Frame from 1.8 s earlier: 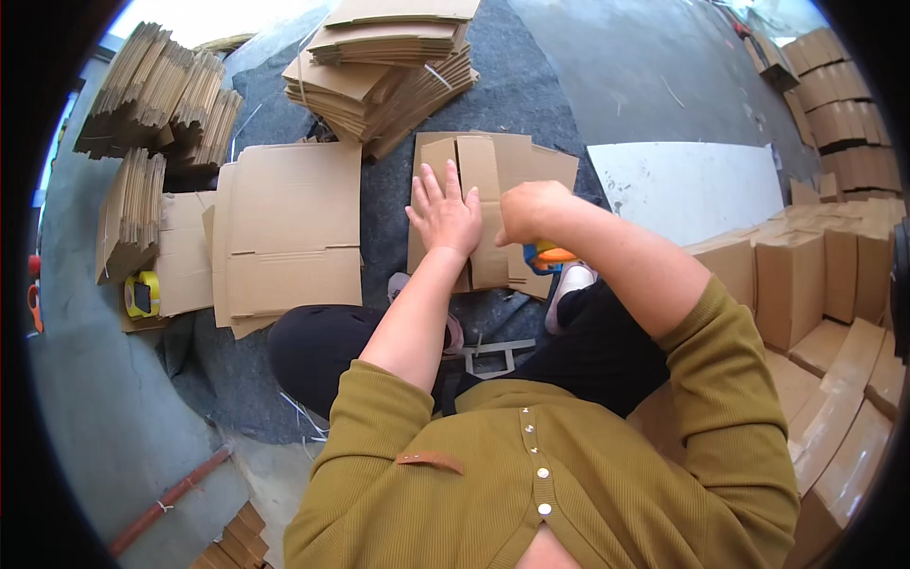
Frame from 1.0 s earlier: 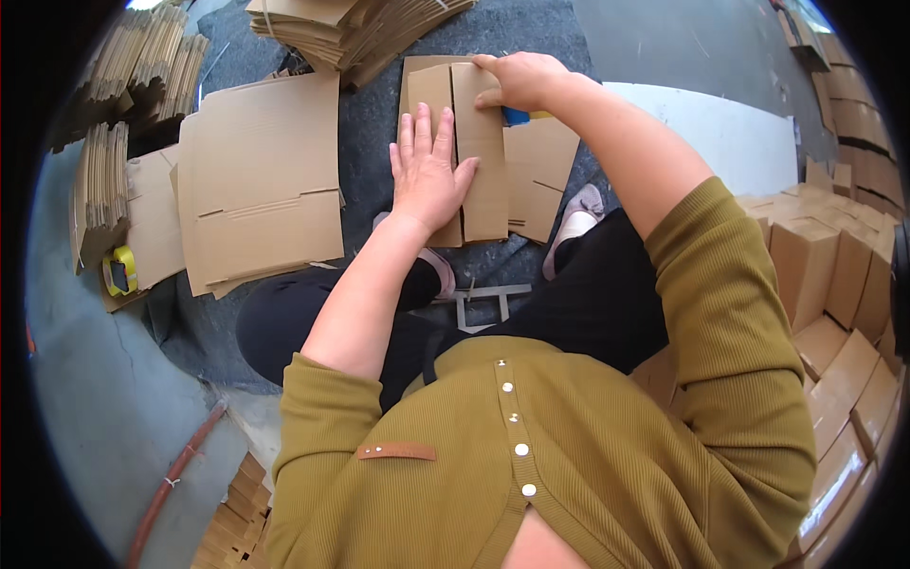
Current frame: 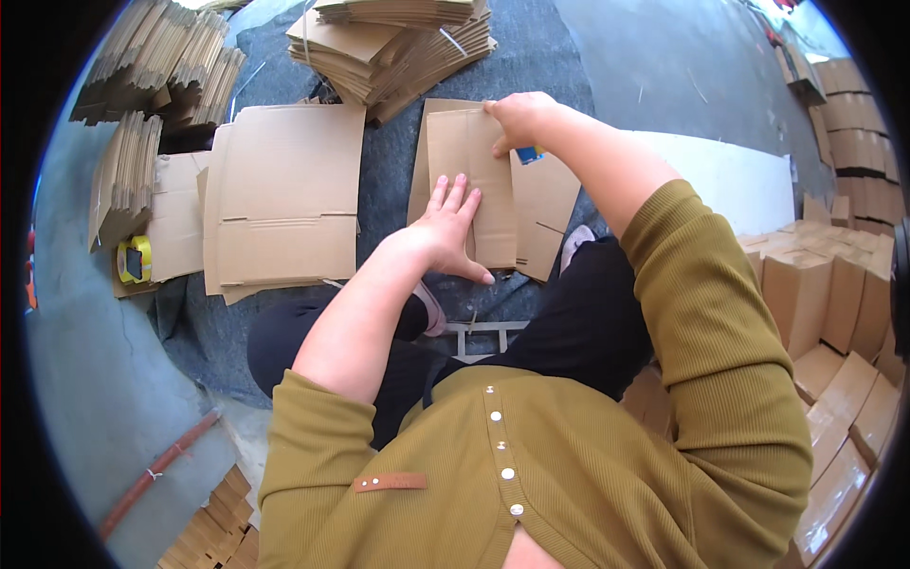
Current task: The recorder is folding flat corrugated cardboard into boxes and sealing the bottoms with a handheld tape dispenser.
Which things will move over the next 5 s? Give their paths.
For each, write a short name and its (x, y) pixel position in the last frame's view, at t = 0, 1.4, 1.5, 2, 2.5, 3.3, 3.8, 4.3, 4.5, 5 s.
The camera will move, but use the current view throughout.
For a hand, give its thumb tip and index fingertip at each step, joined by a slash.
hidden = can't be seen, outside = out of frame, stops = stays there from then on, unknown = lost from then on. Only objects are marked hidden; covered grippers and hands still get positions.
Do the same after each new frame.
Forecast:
blue and orange tape dispenser: (530, 152) (574, 113) (554, 117) (528, 120) (530, 128) (623, 127) (562, 147) (575, 124) (594, 118) (540, 219)
brown cardboard box: (471, 189) (441, 154) (441, 154) (441, 154) (462, 168) (469, 156) (472, 174) (474, 187) stops
left hand: (484, 280)/(475, 189) (487, 69)/(507, 93) (484, 85)/(496, 101) (408, 133)/(408, 141) (436, 163)/(425, 151) (484, 118)/(471, 126) (431, 104)/(450, 109) (409, 115)/(413, 113) (419, 78)/(455, 94) (444, 210)/(452, 217)
right hand: (500, 153)/(504, 121) (614, 99)/(604, 97) (587, 100)/(580, 98) (537, 102)/(552, 104) (540, 112)/(554, 113) (625, 117)/(637, 121) (524, 161)/(522, 139) (596, 110)/(594, 111) (651, 100)/(627, 94) (583, 202)/(575, 188)

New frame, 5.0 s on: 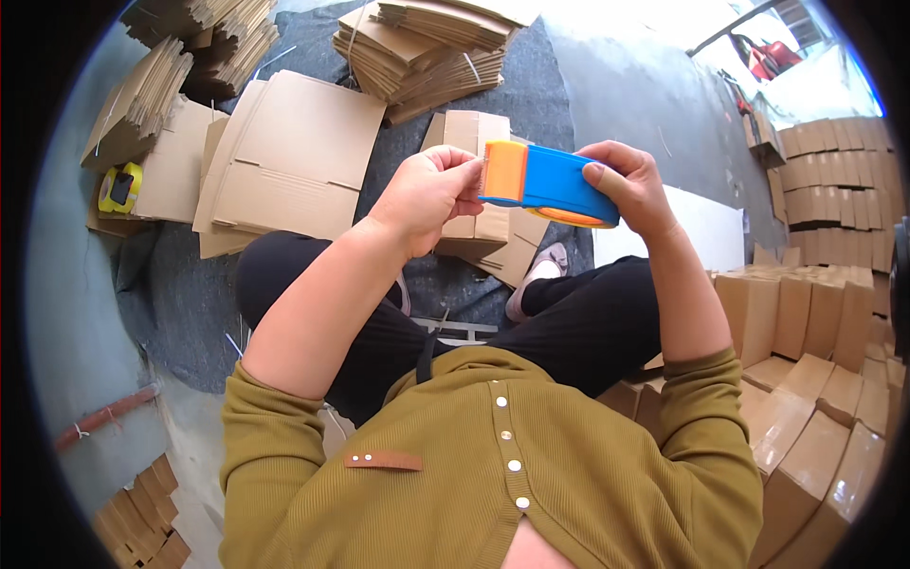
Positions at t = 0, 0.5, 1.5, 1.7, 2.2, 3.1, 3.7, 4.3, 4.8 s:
blue and orange tape dispenser: (549, 182) (523, 220) (519, 228) (515, 229) (518, 230) (609, 232) (609, 239) (517, 243) (540, 280)
left hand: (481, 158)/(483, 168) (425, 203)/(422, 211) (463, 274)/(476, 246) (455, 247)/(467, 217) (483, 254)/(480, 196) (472, 232)/(478, 201) (481, 258)/(479, 204) (477, 249)/(476, 203) (462, 210)/(429, 192)
right hand: (585, 168)/(576, 164) (530, 208)/(537, 205) (525, 214)/(533, 214) (524, 213)/(532, 214) (524, 217)/(535, 216) (621, 228)/(638, 233) (615, 232)/(634, 238) (521, 248)/(534, 240) (499, 283)/(495, 256)

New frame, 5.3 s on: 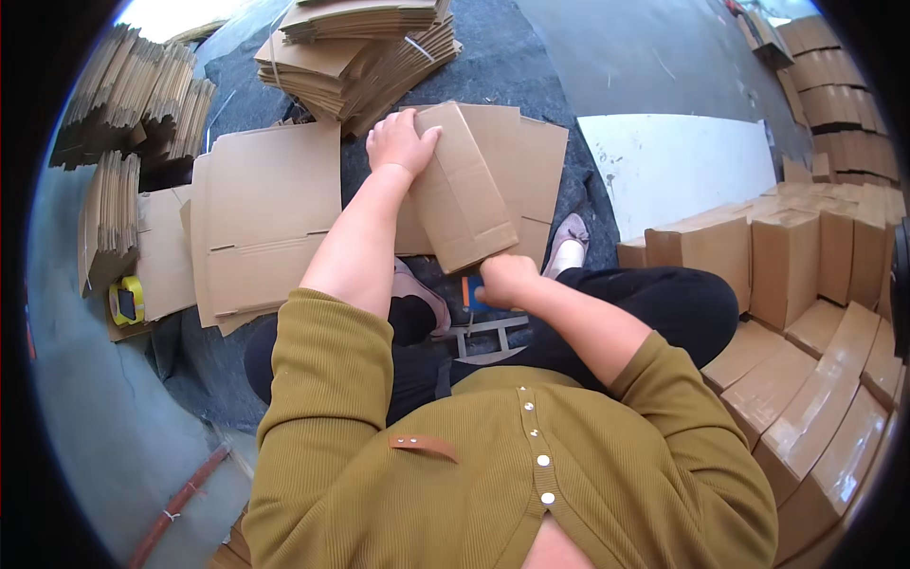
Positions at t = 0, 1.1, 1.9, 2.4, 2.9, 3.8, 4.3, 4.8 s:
blue and orange tape dispenser: (481, 294) (568, 174) (527, 192) (469, 180) (477, 180) (481, 186) (564, 193) (640, 201)
brown cardboard box: (458, 186) (475, 187) (475, 187) (475, 187) (476, 197) (463, 197) (489, 191) hidden
left hand: (437, 129)/(411, 114) (481, 155)/(506, 166) (411, 180)/(411, 181) (405, 176)/(405, 181) (420, 187)/(377, 186) (415, 179)/(417, 151) (494, 205)/(457, 158) unknown
right hand: (485, 294)/(497, 279) (602, 157)/(592, 147) (528, 177)/(554, 177) (457, 171)/(498, 161) (465, 168)/(507, 161) (458, 178)/(500, 172) (565, 188)/(592, 187) (644, 195)/(664, 200)

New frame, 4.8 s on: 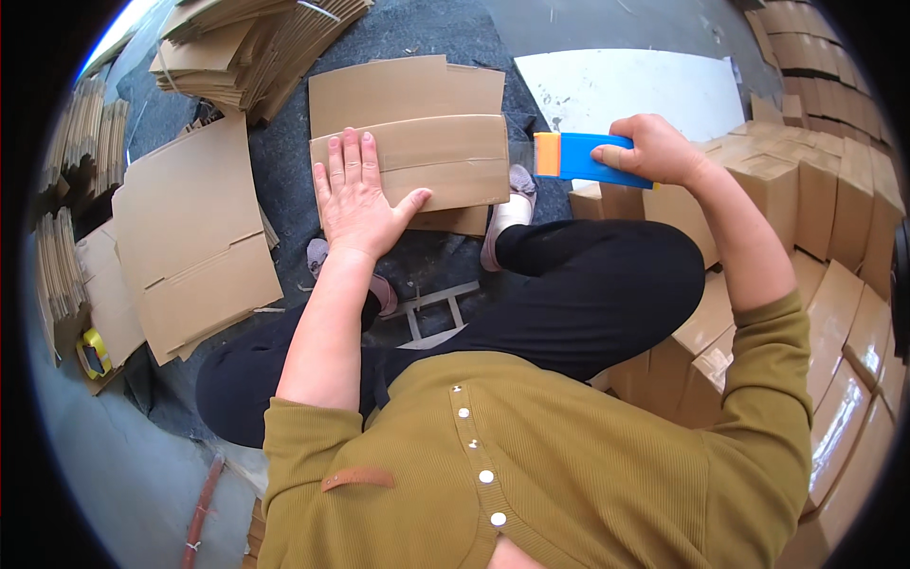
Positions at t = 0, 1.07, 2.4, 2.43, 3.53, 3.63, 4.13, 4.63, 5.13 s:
blue and orange tape dispenser: (591, 158) (602, 162) (554, 180) (554, 182) (553, 161) (545, 158) (675, 394) (637, 232) (661, 165)
brown cardboard box: hidden (415, 164) (411, 163) (411, 162) (414, 151) (416, 130) (718, 219) (728, 238) (728, 238)
brown cardboard box: (381, 94) (381, 94) (381, 94) (381, 94) (381, 94) (381, 94) (381, 94) (381, 94) (395, 138)
right hand: (596, 152)/(621, 154) (607, 154)/(628, 152) (508, 192)/(501, 156) (510, 193)/(502, 164) (474, 124)/(498, 119) (491, 112)/(513, 98) (679, 401)/(699, 376) (653, 242)/(653, 223) (702, 172)/(702, 154)

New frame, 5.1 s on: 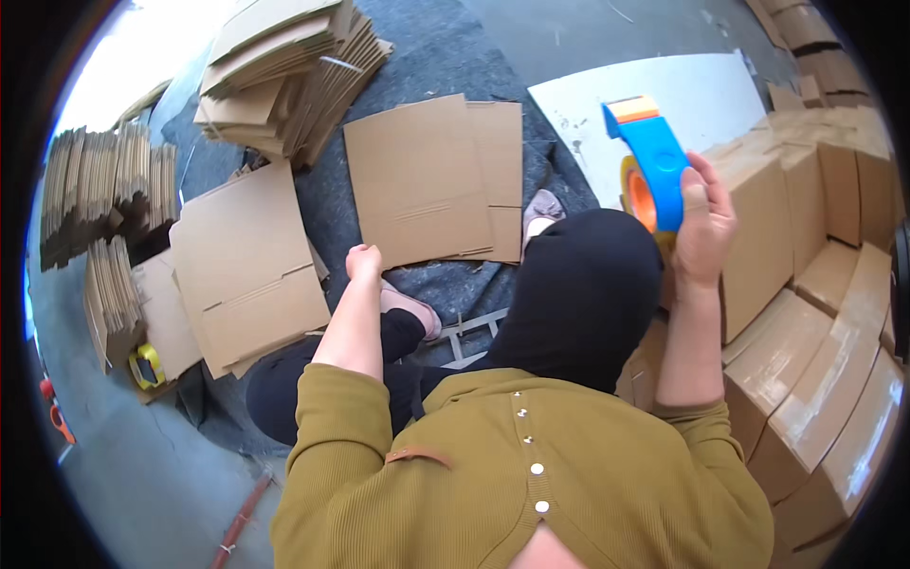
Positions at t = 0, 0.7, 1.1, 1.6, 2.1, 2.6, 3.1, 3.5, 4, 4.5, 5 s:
blue and orange tape dispenser: (647, 168) (509, 92) (491, 105) (469, 217) (491, 209) (499, 222) (506, 234) (499, 243) (509, 245) stops
brown cardboard box: (418, 181) (426, 181) (414, 189) (421, 217) (434, 215) (407, 206) (407, 201) (399, 201) (409, 215) (405, 220) (418, 209)
left hand: (371, 247)/(361, 247) (406, 258)/(383, 256) (415, 255)/(401, 259) (461, 298)/(434, 263) (433, 223)/(437, 226) (349, 203)/(351, 214) (410, 243)/(390, 216) (434, 223)/(426, 225) (400, 161)/(383, 121) (403, 190)/(399, 167) (425, 239)/(405, 204)
right hand: (686, 166)/(686, 148) (564, 66)/(562, 35) (524, 61)/(513, 48) (414, 214)/(449, 192) (436, 201)/(452, 183) (471, 225)/(478, 209) (469, 225)/(475, 215) (456, 232)/(468, 217) (466, 231)/(476, 222) stops

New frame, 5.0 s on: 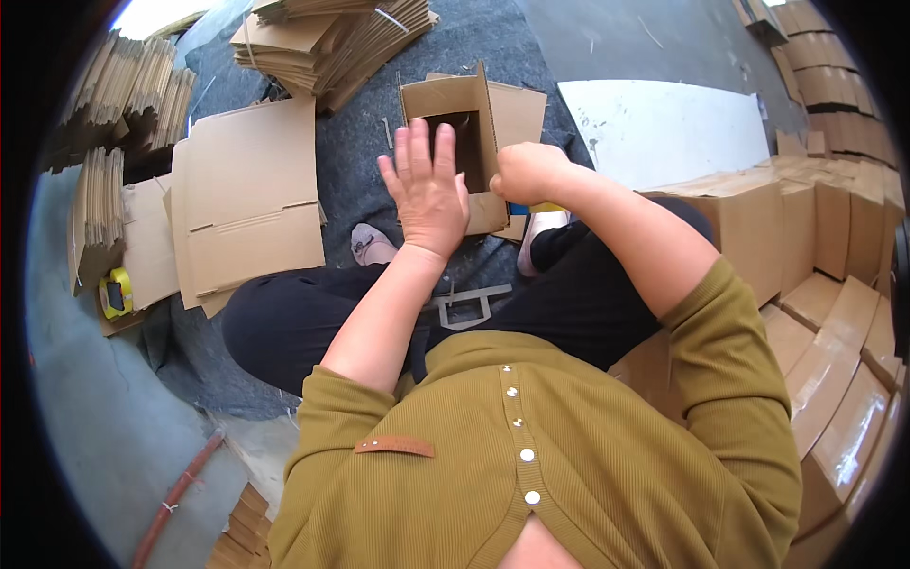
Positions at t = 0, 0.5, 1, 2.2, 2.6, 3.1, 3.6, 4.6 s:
blue and orange tape dispenser: (533, 208) (532, 205) (535, 200) (538, 89) (492, 116) (498, 119) (504, 115) (495, 127)
left hand: (455, 183)/(447, 143) (465, 245)/(474, 200) (458, 235)/(483, 208) (465, 171)/(449, 134) (492, 232)/(470, 180) (473, 243)/(471, 188) (484, 239)/(471, 182) (425, 120)/(421, 113)
right hand: (500, 183)/(510, 181) (498, 182)/(510, 181) (492, 180)/(508, 176) (463, 113)/(473, 79) (454, 115)/(455, 89) (456, 116)/(458, 85) (476, 125)/(469, 91) (474, 131)/(463, 91)

